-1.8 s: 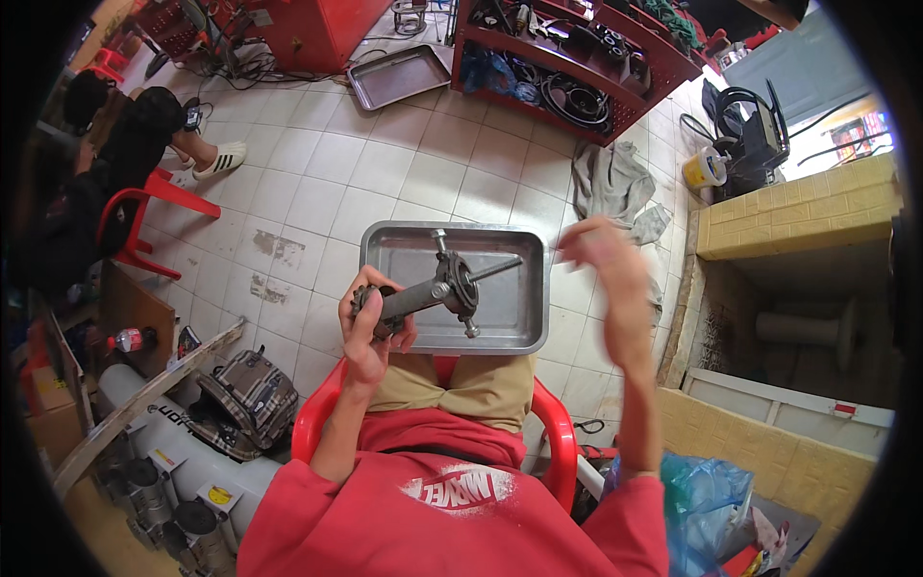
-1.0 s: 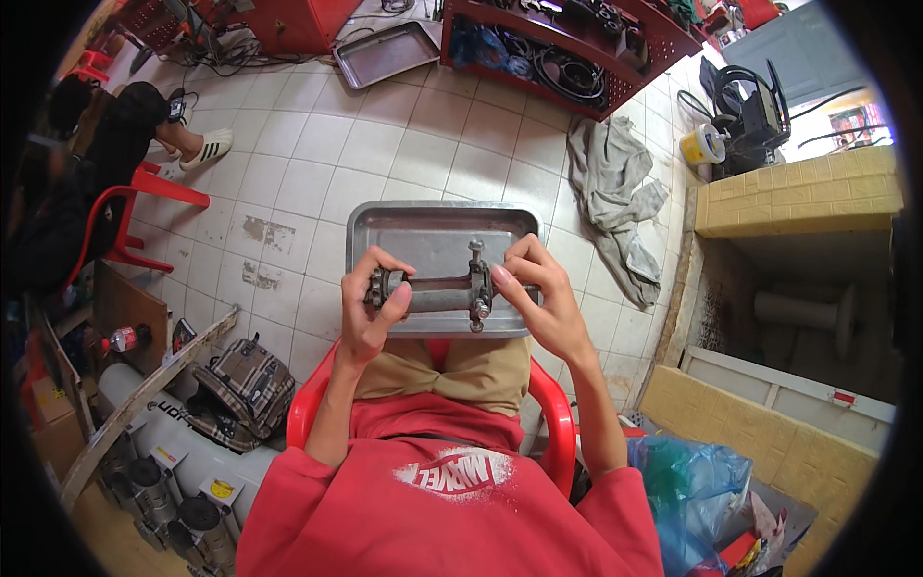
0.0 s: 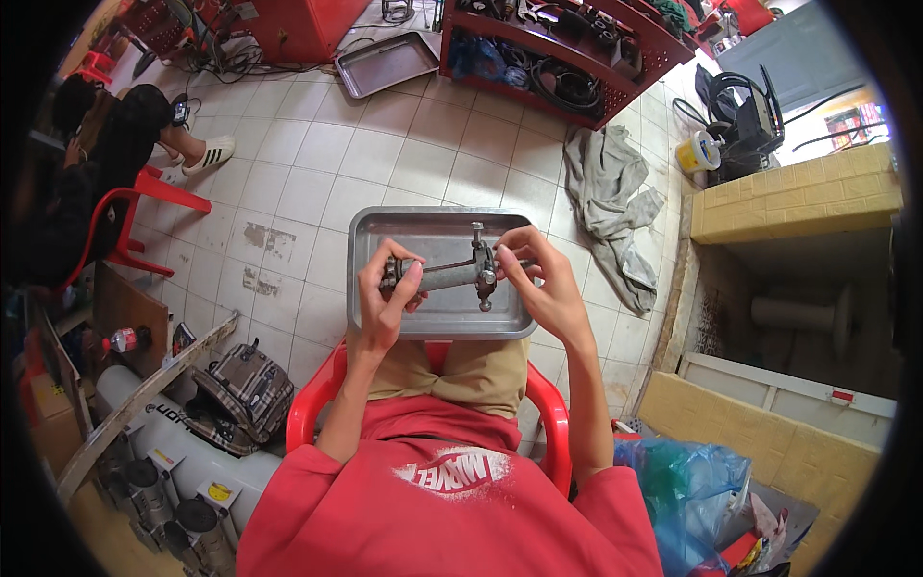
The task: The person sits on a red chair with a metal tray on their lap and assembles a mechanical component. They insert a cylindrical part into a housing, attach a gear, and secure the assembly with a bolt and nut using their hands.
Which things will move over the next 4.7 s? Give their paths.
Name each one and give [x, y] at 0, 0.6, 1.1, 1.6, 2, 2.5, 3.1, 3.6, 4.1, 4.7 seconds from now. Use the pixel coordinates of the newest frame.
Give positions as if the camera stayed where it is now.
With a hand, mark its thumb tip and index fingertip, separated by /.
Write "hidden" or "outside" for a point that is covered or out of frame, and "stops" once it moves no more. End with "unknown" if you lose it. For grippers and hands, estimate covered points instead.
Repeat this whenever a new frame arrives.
metal cylindrical housing with ring and threaded rod: [447, 276] [443, 274] [430, 268] [440, 275] [438, 273] [428, 265] [393, 271] [411, 286] [421, 294] [422, 305]
gray metal tray: [441, 273] [441, 273] [441, 273] [441, 273] [441, 273] [439, 271] [424, 278] [425, 289] stops
small metal nut: hidden [491, 261] hidden hidden hidden hidden hidden [452, 277] [464, 289] [467, 301]
left hand: [416, 264]/[415, 270] [409, 260]/[412, 264] [397, 255]/[401, 261] [412, 264]/[408, 267] [411, 263]/[405, 267] [404, 260]/[402, 264] [366, 269]/[372, 277] [381, 278]/[388, 284] [394, 282]/[395, 288] [400, 289]/[397, 299]
right hand: [497, 254]/[496, 253] [497, 250]/[497, 246] [491, 261]/[484, 256] [499, 269]/[493, 259] [493, 259]/[485, 251] [510, 244]/[522, 223] [502, 255]/[524, 229] [488, 268]/[481, 270] [482, 276]/[469, 281] [475, 299]/[468, 294]

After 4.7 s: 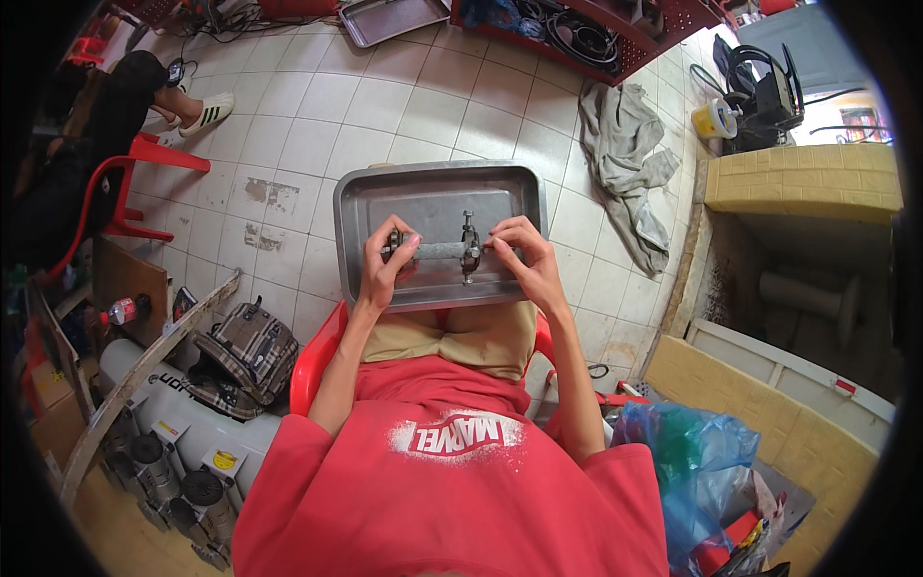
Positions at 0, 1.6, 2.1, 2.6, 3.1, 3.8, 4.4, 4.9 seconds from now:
right hand: [495, 246]/[488, 240] [503, 244]/[494, 239] [508, 240]/[495, 237] [489, 254]/[490, 243] [490, 252]/[492, 238] [489, 267]/[491, 248] [483, 268]/[490, 255] [493, 253]/[491, 251]

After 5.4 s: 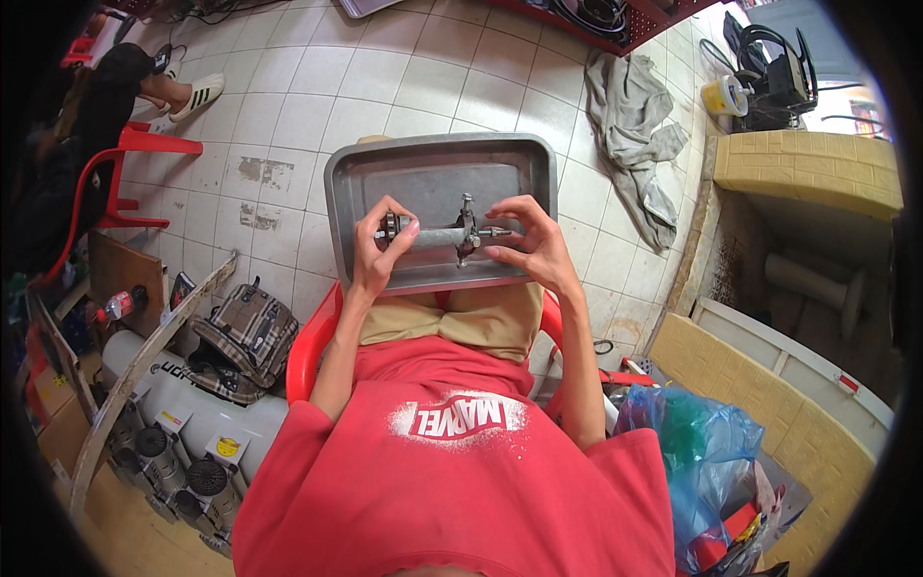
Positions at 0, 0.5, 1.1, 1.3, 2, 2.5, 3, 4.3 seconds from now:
metal cylindrical housing with ring and threaded rod: [438, 237] [434, 233] [436, 231] [430, 230] [428, 228] [426, 229] [425, 234] [407, 219]
small metal nut: [493, 231] [494, 225] [497, 223] [491, 222] [493, 218] [492, 221] [493, 227] [478, 191]
left hand: [414, 223]/[408, 227] [410, 220]/[404, 226] [408, 219]/[406, 226] [400, 218]/[402, 224] [395, 219]/[399, 222] [391, 217]/[396, 220] [394, 220]/[396, 222] [377, 217]/[386, 218]
right hand: [496, 224]/[491, 220] [506, 213]/[499, 211] [498, 222]/[490, 220] [494, 222]/[495, 212] [497, 224]/[491, 216] [489, 226]/[490, 209] [486, 226]/[492, 221] [485, 244]/[494, 217]

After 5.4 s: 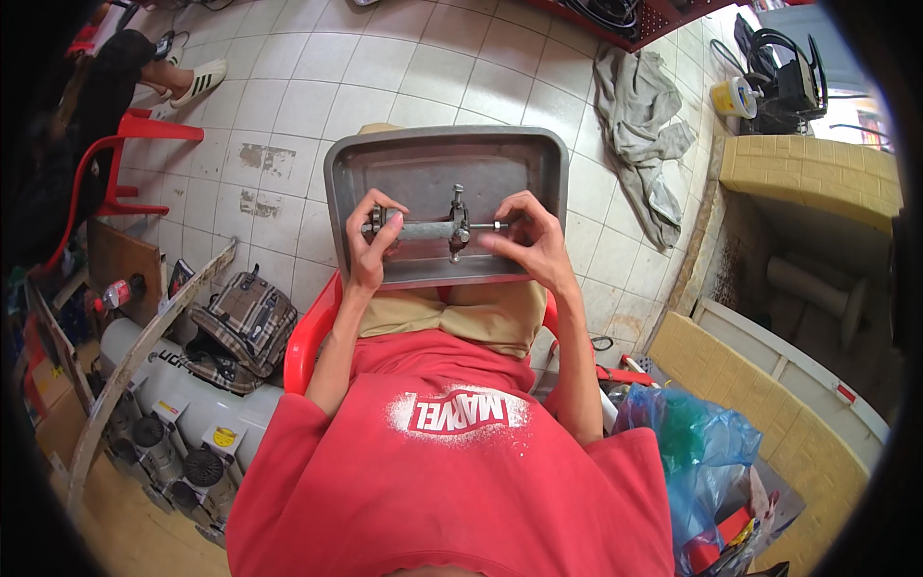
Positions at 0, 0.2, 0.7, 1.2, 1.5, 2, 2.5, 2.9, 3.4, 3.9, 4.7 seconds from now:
right hand: [488, 235]/[500, 220] [487, 234]/[498, 209] [492, 228]/[496, 208] [489, 231]/[491, 212] [492, 226]/[493, 207] [494, 220]/[490, 221] [492, 226]/[493, 214] [488, 236]/[491, 210] [490, 231]/[499, 207] [501, 210]/[502, 202] [510, 203]/[505, 190]

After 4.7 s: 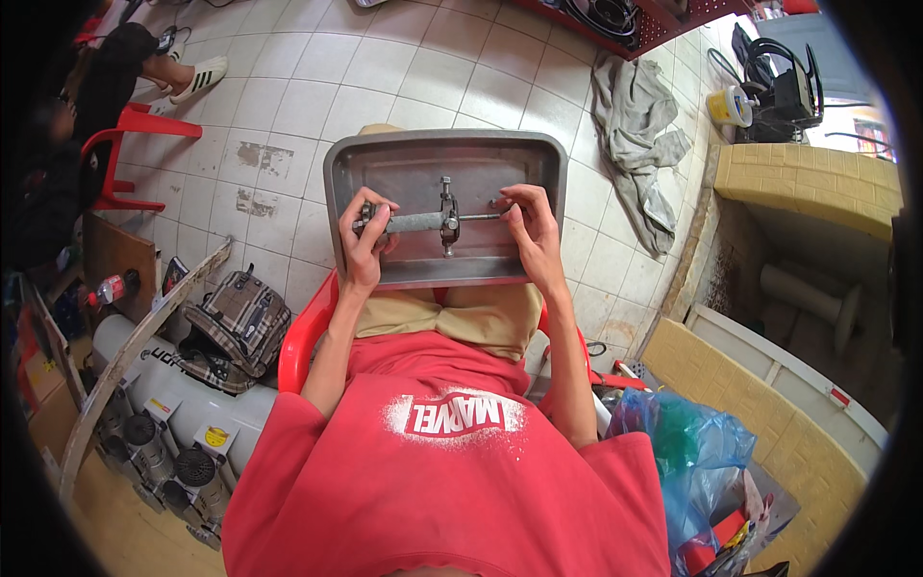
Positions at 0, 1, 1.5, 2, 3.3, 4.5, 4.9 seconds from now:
metal cylindrical housing with ring and threaded rod: [417, 222] [425, 215] [439, 203] [460, 156] [456, 190] [448, 201] [448, 203]
silver hex bolt: hidden [475, 213] [487, 196] [515, 149] [514, 184] [499, 200] [500, 199]
left hand: [382, 206]/[388, 213] [438, 245]/[417, 205] [451, 226]/[441, 198] [490, 190]/[476, 143] [482, 225]/[461, 155] [474, 237]/[458, 171] [471, 235]/[454, 173]
right hand: [508, 205]/[503, 193] [477, 207]/[475, 229] [501, 187]/[484, 210] [513, 151]/[518, 150] [509, 194]/[509, 184] [506, 212]/[517, 183] [508, 213]/[517, 188]

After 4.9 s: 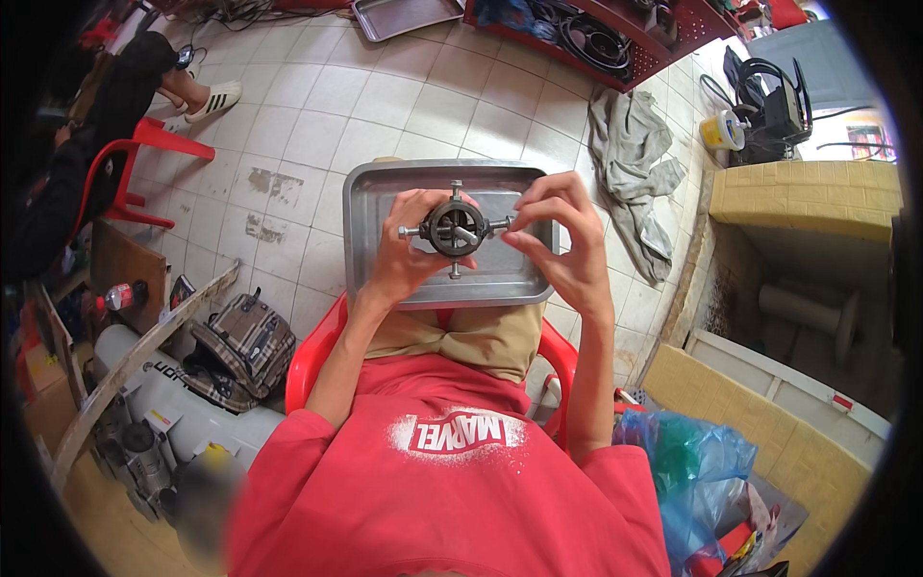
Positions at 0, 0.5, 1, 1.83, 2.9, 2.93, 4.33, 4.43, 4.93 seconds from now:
metal cylindrical housing with ring and threaded rod: [454, 229] [447, 229] [448, 232] [446, 233] [450, 243] [450, 243] [442, 243] [447, 246] [447, 248]
left hand: [475, 259]/[460, 202] [471, 260]/[456, 206] [469, 262]/[456, 208] [466, 261]/[457, 211] [474, 270]/[463, 220] [474, 270]/[462, 220] [461, 267]/[452, 220] stops
right hand: [509, 237]/[516, 213] [503, 231]/[515, 209] [502, 233]/[507, 220] [508, 241]/[525, 221] [512, 252]/[520, 222] [513, 250]/[522, 217] [516, 233]/[519, 221] [509, 246]/[512, 233] [511, 244]/[520, 223]

